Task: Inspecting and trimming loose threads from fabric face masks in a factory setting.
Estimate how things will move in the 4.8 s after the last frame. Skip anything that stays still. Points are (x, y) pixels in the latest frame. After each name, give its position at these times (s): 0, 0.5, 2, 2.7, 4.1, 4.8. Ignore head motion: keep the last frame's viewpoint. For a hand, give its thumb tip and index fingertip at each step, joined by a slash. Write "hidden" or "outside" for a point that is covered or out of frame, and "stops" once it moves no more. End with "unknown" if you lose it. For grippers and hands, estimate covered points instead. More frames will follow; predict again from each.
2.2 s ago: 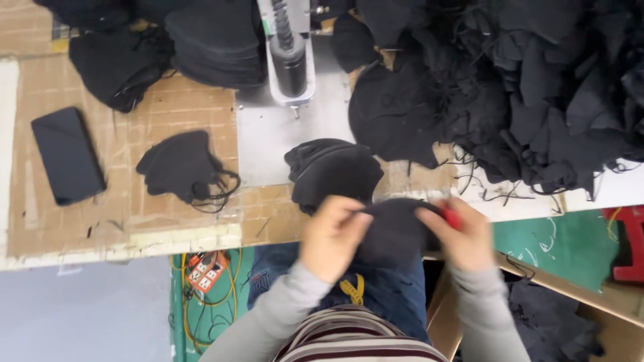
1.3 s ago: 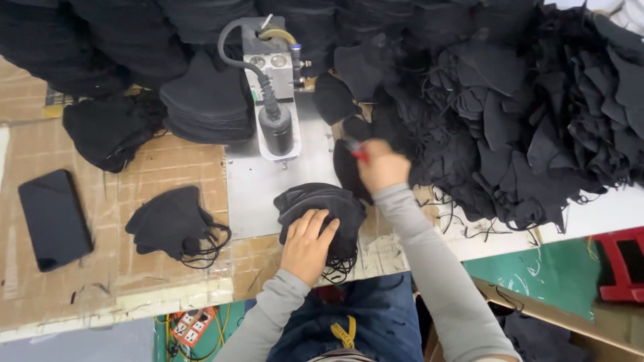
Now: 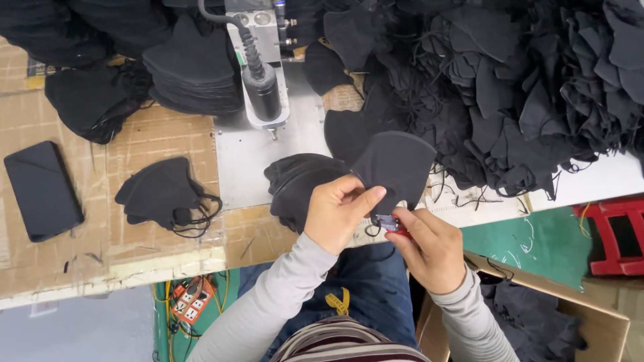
red thread snips: (394, 225) (426, 227) (385, 172) (404, 173) stops
stack of black masks: (300, 188) (300, 188) (319, 192) (316, 200) (144, 18) (178, 24)
black fabric mask: (394, 169) (389, 178) (324, 189) hidden hidden hidden
left hand: (380, 192)/(369, 206) (365, 193)/(371, 170) (314, 187)/(313, 150) (307, 221)/(299, 188) (174, 49)/(146, 42) (153, 103)/(144, 122)
right hand: (389, 234)/(396, 211) (420, 235)/(424, 210) (376, 173)/(385, 166) (320, 218)/(332, 185) (379, 202)/(379, 186) (357, 174)/(362, 150)

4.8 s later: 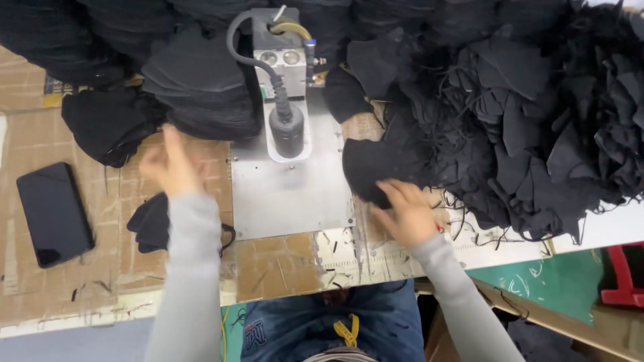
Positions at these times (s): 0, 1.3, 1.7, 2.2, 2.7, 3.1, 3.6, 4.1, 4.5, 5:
red thread snips: (437, 225) (437, 225) (437, 225) (437, 225) (427, 226) (507, 272) (546, 350) (547, 223) (468, 229) (469, 227)
black fabric mask: (377, 169) (294, 262) (317, 300) outside hidden hidden hidden hidden hidden hidden
black fabric mask: hidden (416, 182) (416, 182) (416, 182) (414, 178) (415, 186) (513, 333) hidden hidden hidden
small bunch of black masks: hidden hidden hidden hidden hidden hidden (506, 201) (505, 199) (443, 192) (390, 203)
left hand: (171, 128)/(161, 144) (273, 229)/(267, 226) (300, 287)/(298, 270) (387, 180)/(366, 167) (377, 187)/(365, 169) (362, 181)/(356, 172) (435, 243)/(436, 234) (448, 209)/(444, 212) (383, 194)/(388, 196) (348, 203)/(340, 189)
right hand: (375, 208)/(381, 184) (377, 327)/(369, 339) (371, 337)/(376, 290) outside (415, 231)/(424, 221) (482, 267)/(489, 261) (509, 339)/(517, 355) (525, 232)/(538, 197) (445, 234)/(446, 208) (440, 221)/(443, 219)

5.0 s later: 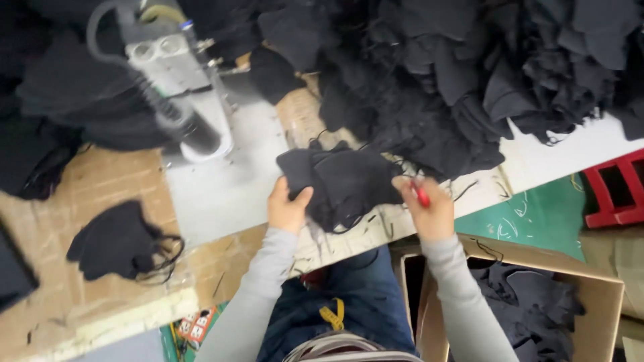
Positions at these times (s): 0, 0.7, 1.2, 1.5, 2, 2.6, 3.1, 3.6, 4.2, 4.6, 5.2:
red thread snips: (420, 193) (418, 189) (370, 238) (387, 255) (357, 293) (401, 184) (455, 192) (380, 172) (533, 219) outside (407, 231)
small bunch of black masks: (342, 183) (325, 197) stops
black fabric mask: (350, 183) (341, 191) (323, 192) (330, 200) (295, 232) (128, 245) (128, 250) stops
black fabric mask: hidden hidden hidden hidden (355, 191) (366, 174) (422, 166) (349, 156) (484, 170) (510, 321) hidden
left hand: (310, 189)/(300, 176) (332, 200)/(332, 192) (306, 204)/(317, 199) (304, 203)/(316, 207) (267, 232)/(274, 229) (130, 252)/(52, 250) (316, 169)/(287, 149) (312, 159)/(310, 140) (383, 247)/(382, 255) (330, 327)/(328, 295) (339, 274)/(321, 231)
right hand: (403, 189)/(406, 187) (399, 174)/(392, 179) (365, 227)/(357, 226) (390, 240)/(380, 243) (356, 292)/(347, 296) (392, 180)/(399, 176) (444, 180)/(454, 181) (375, 157)/(384, 157) (504, 191)/(513, 178) (551, 347)/(569, 354) (412, 216)/(417, 201)

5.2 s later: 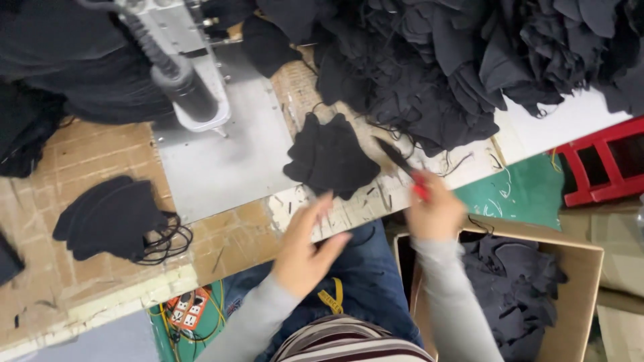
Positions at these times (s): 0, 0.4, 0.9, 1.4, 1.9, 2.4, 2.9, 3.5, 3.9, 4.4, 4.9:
red thread snips: (419, 187) (533, 256) (567, 327) (473, 230) (399, 174) (450, 141) (455, 133) (482, 174) (576, 324) (505, 186) (423, 163)
black fabric mask: (394, 156) (480, 233) (509, 306) hidden hidden hidden hidden hidden hidden hidden hidden
black fabric mask: (342, 158) (342, 158) (342, 158) (342, 158) (356, 156) (396, 138) (395, 142) (433, 174) (497, 313) hidden hidden
black fabric mask: hidden hidden hidden hidden hidden (350, 139) (350, 139) (350, 139) (334, 152) (328, 162) (364, 168)
left hand: (348, 237)/(329, 195) (428, 274)/(432, 277) (349, 307)/(355, 282) (330, 190)/(337, 172) (326, 190)/(333, 178) (330, 152)/(329, 130) (350, 181)/(356, 171) (348, 220)/(356, 225) (327, 176)/(328, 155) (324, 157)/(337, 162) (341, 194)/(347, 189)
right hand: (415, 186)/(421, 171) (507, 249)/(508, 250) (544, 316)/(558, 321) (458, 218)/(457, 210) (392, 177)/(389, 156) (429, 145)/(431, 139) (435, 139)/(433, 136) (463, 173)/(466, 173) (555, 317)/(561, 318) (480, 179)/(478, 162) (399, 164)/(408, 161)

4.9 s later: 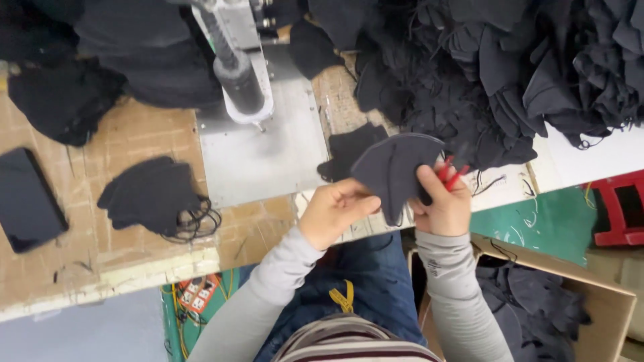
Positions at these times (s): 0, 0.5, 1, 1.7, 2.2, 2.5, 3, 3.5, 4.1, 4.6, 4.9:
red thread snips: (450, 172) (400, 229) (395, 232) (424, 250) (379, 237) (400, 212) (413, 160) (450, 141) (429, 155) (437, 156) (440, 161)
black fabric mask: (395, 171) (374, 175) (367, 182) (409, 213) (336, 189) (281, 183) (285, 185) (270, 180) hidden hidden hidden
black fabric mask: hidden hidden hidden (363, 149) (363, 149) (363, 149) (372, 157) (375, 179) (280, 184) (265, 184) (265, 184)
black fabric mask: hidden hidden hidden hidden hidden hidden hidden (374, 136) (388, 148) (401, 181) (411, 193)
left hand: (365, 195)/(371, 191) (368, 192)/(367, 198) (370, 197)/(368, 203) (380, 233)/(377, 226) (314, 217)/(311, 217) (270, 206)/(265, 207) (275, 191)/(259, 176) (355, 180)/(356, 174) (270, 188)/(229, 153) (365, 152)/(373, 145) (370, 167)/(378, 159)
right hand: (425, 171)/(434, 169) (398, 238)/(401, 213) (390, 240)/(395, 213) (416, 261)/(425, 242) (368, 250)/(361, 254) (383, 210)/(382, 206) (396, 168)/(402, 160) (429, 144)/(421, 142) (411, 160)/(417, 157) (425, 165)/(425, 165) (433, 168)/(424, 164)

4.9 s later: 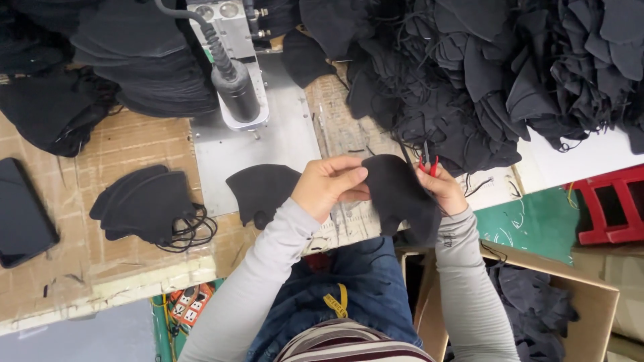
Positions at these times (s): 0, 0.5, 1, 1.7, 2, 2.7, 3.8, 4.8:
red thread snips: (428, 165) (437, 159) (441, 164) (369, 235) (447, 203) (452, 205) (478, 197) (461, 174)
black fabric mask: (401, 196) (420, 189) (406, 207) (311, 186) (260, 194) (264, 189) stops
small bunch of black masks: hidden hidden hidden hidden (462, 147) (433, 176) (423, 162) (423, 162)
black fabric mask: hidden hidden hidden hidden hidden (423, 173) (386, 133) (379, 119)
left hand: (360, 172)/(368, 164) (347, 165)/(360, 160) (399, 186)/(384, 146) (296, 176)/(292, 165) (246, 188)/(226, 177) (370, 175)/(364, 159) (365, 136)/(353, 110) (355, 124)/(351, 118)
right hand: (421, 172)/(412, 168) (433, 170)/(425, 157) (423, 176)/(425, 171) (360, 244)/(348, 242) (440, 197)/(442, 200) (444, 213)/(456, 215) (461, 192)/(454, 192) (442, 172)/(438, 170)

